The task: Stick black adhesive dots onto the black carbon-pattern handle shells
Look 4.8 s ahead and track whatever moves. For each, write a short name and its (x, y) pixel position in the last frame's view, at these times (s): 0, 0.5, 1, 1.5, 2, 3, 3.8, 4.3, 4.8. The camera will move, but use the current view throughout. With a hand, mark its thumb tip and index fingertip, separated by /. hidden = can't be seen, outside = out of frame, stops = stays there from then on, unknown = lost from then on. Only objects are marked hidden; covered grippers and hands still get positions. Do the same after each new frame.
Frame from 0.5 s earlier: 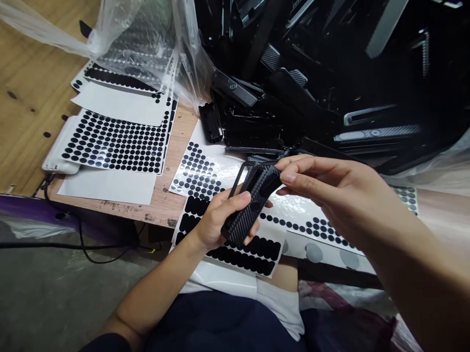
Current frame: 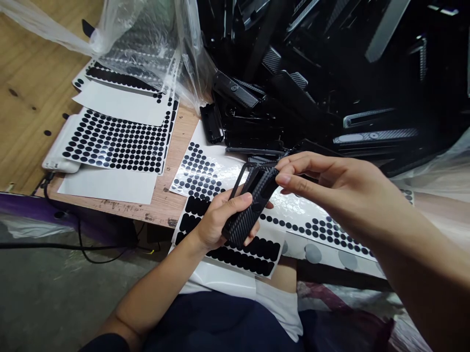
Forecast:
stack of black carbon-pattern shells: (250, 203) (248, 205) (250, 205) (241, 191) (246, 192) (243, 190) (241, 192) (239, 187) (236, 186)
black carbon-pattern handle shell: hidden hidden (325, 159) (291, 208) (281, 214) (264, 199) (264, 200) (259, 197) (254, 193)
round black adhesive dot: hidden hidden hidden hidden hidden (277, 200) (269, 201) (261, 195) (255, 192)
left hand: (254, 190)/(267, 205) (252, 191)/(265, 206) (255, 193)/(261, 208) (250, 185)/(248, 181) (269, 214)/(253, 181) (261, 204)/(252, 182) (266, 207)/(253, 181) (258, 198)/(252, 183) (245, 189)/(249, 189)
right hand: (272, 174)/(277, 183) (276, 176)/(273, 180) (309, 161)/(313, 159) (307, 195)/(286, 196) (252, 179)/(265, 170) (281, 206)/(287, 208) (260, 201)/(275, 210) (268, 184)/(289, 183) (281, 195)/(284, 199)

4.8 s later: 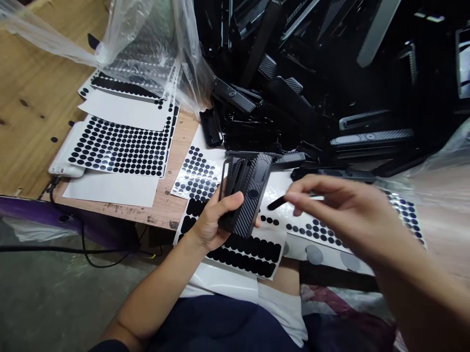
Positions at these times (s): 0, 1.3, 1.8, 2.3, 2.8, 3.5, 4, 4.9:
stack of black carbon-pattern shells: (235, 188) (241, 196) (242, 195) (246, 202) hidden hidden hidden hidden
black carbon-pattern handle shell: (252, 195) (259, 206) (260, 205) (260, 212) hidden hidden hidden hidden
black carbon-pattern handle shell: hidden hidden hidden hidden (374, 169) (346, 173) (253, 202) (247, 196)
black carbon-pattern handle shell: hidden hidden hidden hidden hidden hidden (316, 184) (265, 208)
oblong black adhesive pad: (277, 203) (272, 179) (273, 178) hidden hidden hidden hidden hidden
left hand: (243, 191)/(248, 190) (257, 205)/(251, 187) (256, 204)/(252, 186) (262, 213)/(242, 174) (263, 185)/(261, 172) (260, 190)/(258, 175) (258, 189)/(269, 183) (255, 194)/(261, 188)
right hand: (279, 196)/(282, 200) (276, 169)/(277, 176) (279, 174)/(277, 173) (264, 183)/(268, 142) unknown

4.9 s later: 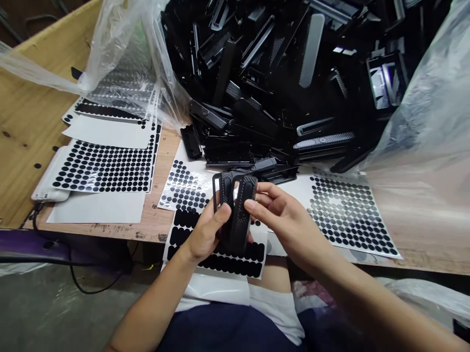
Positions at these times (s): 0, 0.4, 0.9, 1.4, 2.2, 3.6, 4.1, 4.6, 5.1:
black carbon-pattern handle shell: (223, 203) (218, 199) (218, 200) (216, 198) (197, 193) (216, 202) stops
black carbon-pattern handle shell: (242, 213) (234, 210) (236, 211) (234, 209) (206, 199) (229, 215) stops
round black adhesive dot: hidden (253, 221) (245, 209) (236, 208) (203, 194) hidden hidden hidden hidden
left hand: (230, 201)/(239, 194) (230, 197)/(235, 196) (231, 197)/(234, 196) (232, 195)/(232, 191) (198, 184)/(213, 198) (227, 207)/(235, 203) (227, 207)/(236, 195) (226, 208)/(234, 194) (227, 209)/(231, 197)
right hand: (246, 199)/(241, 190) (260, 220)/(261, 224) (244, 206)/(249, 214) (228, 208)/(239, 212) (229, 221)/(229, 225) (239, 190)/(246, 195) (236, 189)/(246, 196) (237, 190)/(244, 194) (243, 193)/(243, 193)

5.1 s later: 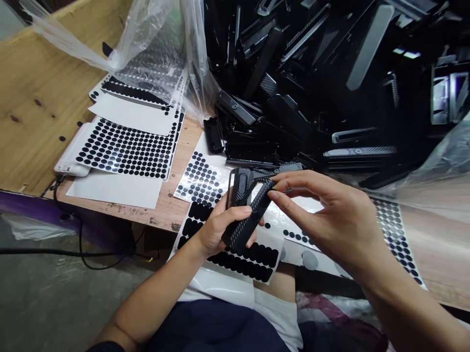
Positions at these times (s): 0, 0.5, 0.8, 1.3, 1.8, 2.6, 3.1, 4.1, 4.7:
black carbon-pattern handle shell: (239, 198) (252, 205) (252, 213) (237, 205) (240, 201) (239, 198) (240, 199) (205, 189) (220, 185)
black carbon-pattern handle shell: (250, 215) (264, 225) (254, 216) hidden hidden hidden hidden hidden hidden
black carbon-pattern handle shell: hidden hidden (342, 157) (248, 211) (251, 209) (250, 208) (250, 208) (210, 193) (228, 194)
round black adhesive dot: hidden hidden hidden (262, 226) (279, 209) (255, 210) (252, 206) hidden (231, 193)
left hand: (252, 206)/(253, 195) (270, 224)/(263, 204) (259, 208)/(263, 208) (250, 203)/(256, 211) (251, 202)/(251, 205) (252, 201)/(255, 203) (252, 201)/(252, 204) (204, 177)/(227, 187) (223, 181)/(237, 197)
right hand: (271, 192)/(271, 193) (273, 178)/(271, 169) (368, 148)/(337, 156) (264, 220)/(270, 224) (274, 208)/(271, 214) (255, 209)/(258, 210) (250, 203)/(258, 206) (256, 230)/(258, 233) (255, 231)/(256, 238)

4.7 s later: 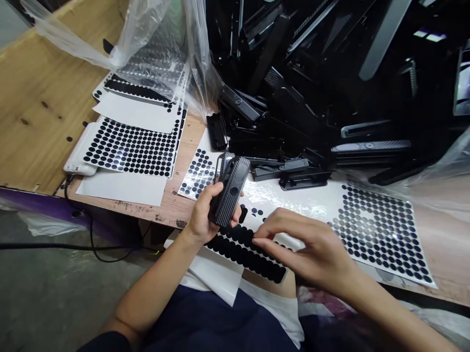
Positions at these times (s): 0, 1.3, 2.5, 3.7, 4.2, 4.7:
black carbon-pattern handle shell: (223, 182) (230, 189) (233, 194) (221, 186) (229, 188) (220, 186)
black carbon-pattern handle shell: (231, 192) (236, 200) (239, 202) (233, 188) (243, 191) (230, 189)
black carbon-pattern handle shell: hidden hidden (295, 168) (270, 191) (253, 222) (241, 201)
round black adhesive dot: (234, 191) (240, 201) (243, 205) hidden hidden hidden
left hand: (226, 178)/(240, 194) (230, 189)/(239, 195) (234, 191)/(240, 199) (230, 180)/(230, 173) (246, 202)/(240, 179) (238, 185)/(236, 176)
right hand: (258, 228)/(259, 235) (248, 173)/(254, 178) (270, 164)/(268, 159) (288, 191)/(286, 211) (255, 187)/(258, 188) (263, 210)/(261, 215)

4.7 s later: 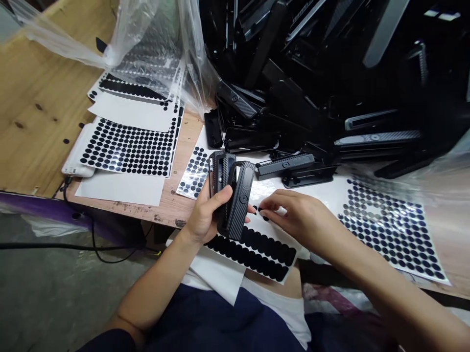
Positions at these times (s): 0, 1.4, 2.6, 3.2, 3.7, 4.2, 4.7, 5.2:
black carbon-pattern handle shell: (218, 186) (217, 187) (219, 186) (220, 185) (219, 186) (218, 184) (239, 192) hidden
black carbon-pattern handle shell: (223, 188) (223, 188) hidden hidden hidden hidden (244, 197) hidden
black carbon-pattern handle shell: (228, 188) (228, 188) (227, 184) (228, 184) (227, 184) (226, 182) (248, 201) hidden
black carbon-pattern handle shell: (239, 200) (240, 202) (232, 205) (232, 206) (231, 206) (233, 204) (252, 216) hidden
round black adhesive dot: (258, 209) (243, 201) (237, 206) (238, 207) (238, 206) hidden hidden hidden
left hand: (235, 184)/(235, 174) (236, 187)/(230, 174) (234, 187)/(232, 184) (232, 187)/(232, 184) (234, 187)/(233, 185) (234, 187)/(233, 183) (256, 199)/(233, 163) (241, 179)/(238, 165)
right hand: (263, 209)/(262, 213) (236, 199)/(249, 201) (253, 179)/(257, 186) (247, 180)/(255, 185) (249, 177)/(256, 185) (255, 178)/(254, 169) (255, 185)/(258, 152) unknown

